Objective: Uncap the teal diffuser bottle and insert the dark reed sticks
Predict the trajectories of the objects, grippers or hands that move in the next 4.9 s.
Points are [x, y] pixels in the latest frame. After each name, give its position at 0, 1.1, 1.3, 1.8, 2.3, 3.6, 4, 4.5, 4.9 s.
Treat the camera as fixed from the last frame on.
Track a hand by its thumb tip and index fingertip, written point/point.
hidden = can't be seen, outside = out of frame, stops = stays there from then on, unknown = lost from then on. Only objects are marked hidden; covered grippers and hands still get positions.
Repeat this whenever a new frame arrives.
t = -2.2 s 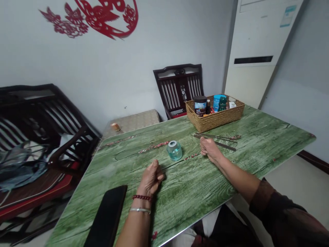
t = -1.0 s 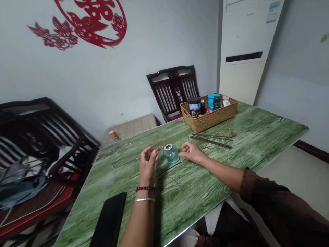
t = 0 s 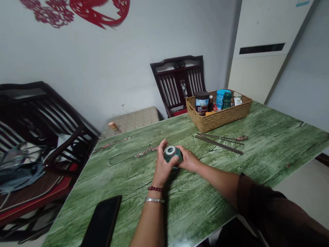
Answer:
silver ring cap: [170, 151] [159, 151] [147, 159] [145, 167] stops
dark reed stick: hidden hidden hidden hidden [207, 139] [206, 143] [195, 132] [168, 136] [159, 147]
left hand: [177, 155]/[167, 141] [168, 153]/[155, 148] [159, 159]/[151, 155] [166, 155]/[160, 144] [179, 160]/[172, 147] stops
right hand: [172, 166]/[173, 149] [172, 167]/[173, 149] [173, 167]/[173, 149] [173, 168]/[173, 147] [218, 145]/[217, 143] [218, 149]/[218, 149] [194, 130]/[195, 128] [167, 137]/[170, 135] [193, 139]/[193, 140]

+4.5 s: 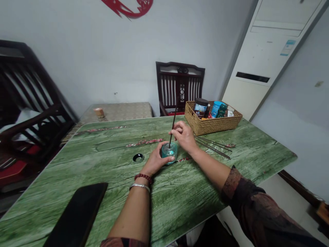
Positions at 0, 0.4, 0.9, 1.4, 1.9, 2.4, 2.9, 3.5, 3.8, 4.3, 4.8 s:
dark reed stick: [172, 129] [162, 137] stops
dark reed stick: hidden hidden hidden [200, 144] [202, 142] [178, 122] [159, 133] stops
dark reed stick: hidden hidden hidden hidden hidden hidden hidden hidden [200, 144] [197, 137] [174, 122]
right hand: [171, 129]/[173, 129] [192, 138]/[191, 138] [210, 150]/[208, 148] [209, 150]/[208, 148] [207, 146]/[205, 146] [177, 123]/[179, 122] [180, 137]/[178, 134] [212, 145]/[209, 144] [209, 149]/[208, 148] [202, 141]/[200, 141] [172, 122]/[175, 121]

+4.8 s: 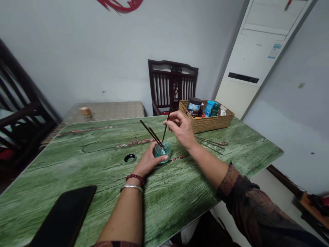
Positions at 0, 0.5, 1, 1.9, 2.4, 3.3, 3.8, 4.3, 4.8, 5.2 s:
dark reed stick: [168, 120] [156, 124] stops
dark reed stick: hidden hidden [197, 139] [195, 129] [167, 121] [154, 127] stops
dark reed stick: hidden hidden hidden hidden hidden [199, 137] [197, 143] [195, 130] [169, 121] [163, 125]
right hand: [165, 121]/[168, 120] [174, 134]/[173, 130] [207, 144]/[205, 142] [195, 131]/[194, 130] [163, 127]/[166, 127] [210, 143]/[207, 141] [205, 146]/[205, 146] [193, 130]/[194, 130] [165, 124]/[169, 125] [162, 134]/[164, 135]

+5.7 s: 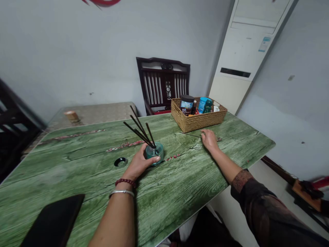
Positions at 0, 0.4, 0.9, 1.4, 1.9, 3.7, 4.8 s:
dark reed stick: [193, 135] [196, 137] [188, 150] [189, 125] [156, 125] hidden hidden
right hand: [202, 134]/[200, 132] [201, 141]/[201, 140] [198, 147]/[196, 147] [187, 131]/[185, 129] [153, 129]/[155, 127] [176, 146]/[173, 145] [175, 142]/[170, 128]

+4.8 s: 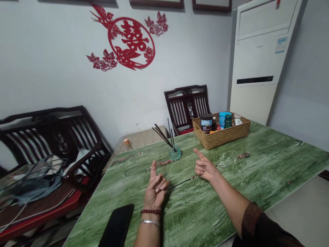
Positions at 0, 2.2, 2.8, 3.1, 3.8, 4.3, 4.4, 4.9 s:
teal glass diffuser bottle: [175, 154] [175, 154] [175, 154] [179, 163] stops
silver ring cap: hidden hidden [192, 162] [192, 154] [180, 159] stops
left hand: [163, 177]/[155, 161] [164, 167]/[163, 164] [190, 165]/[181, 150] [185, 166]/[173, 152] [185, 168]/[179, 156] [184, 164]/[175, 152] [185, 162]/[178, 153] [182, 162]/[179, 157]
right hand: [196, 159]/[192, 145] [223, 163]/[225, 158] [190, 160]/[189, 155] [192, 159]/[190, 151] [183, 163]/[176, 158] [186, 170]/[186, 151] [184, 174]/[185, 154] [180, 174]/[181, 159]

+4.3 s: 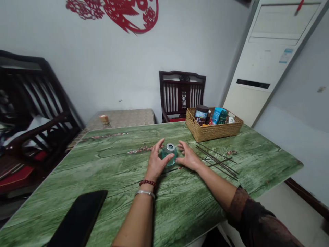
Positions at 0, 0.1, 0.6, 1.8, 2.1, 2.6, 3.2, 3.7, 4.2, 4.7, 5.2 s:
left hand: [173, 154]/[164, 140] [174, 152]/[167, 141] [172, 151]/[168, 146] [175, 153]/[171, 143] [176, 155]/[175, 142] [173, 154]/[170, 148] [172, 155]/[170, 149] [148, 166]/[145, 181] [168, 173]/[152, 184] [164, 151]/[157, 143] [171, 155]/[170, 146]
right hand: [173, 161]/[176, 141] [170, 164]/[174, 144] [166, 164]/[169, 149] [165, 166]/[168, 151] [165, 166]/[168, 151] [166, 167]/[169, 151] [166, 168]/[168, 151] [192, 145]/[194, 158] [190, 164]/[195, 173] [172, 160]/[177, 147] [166, 166]/[169, 150]

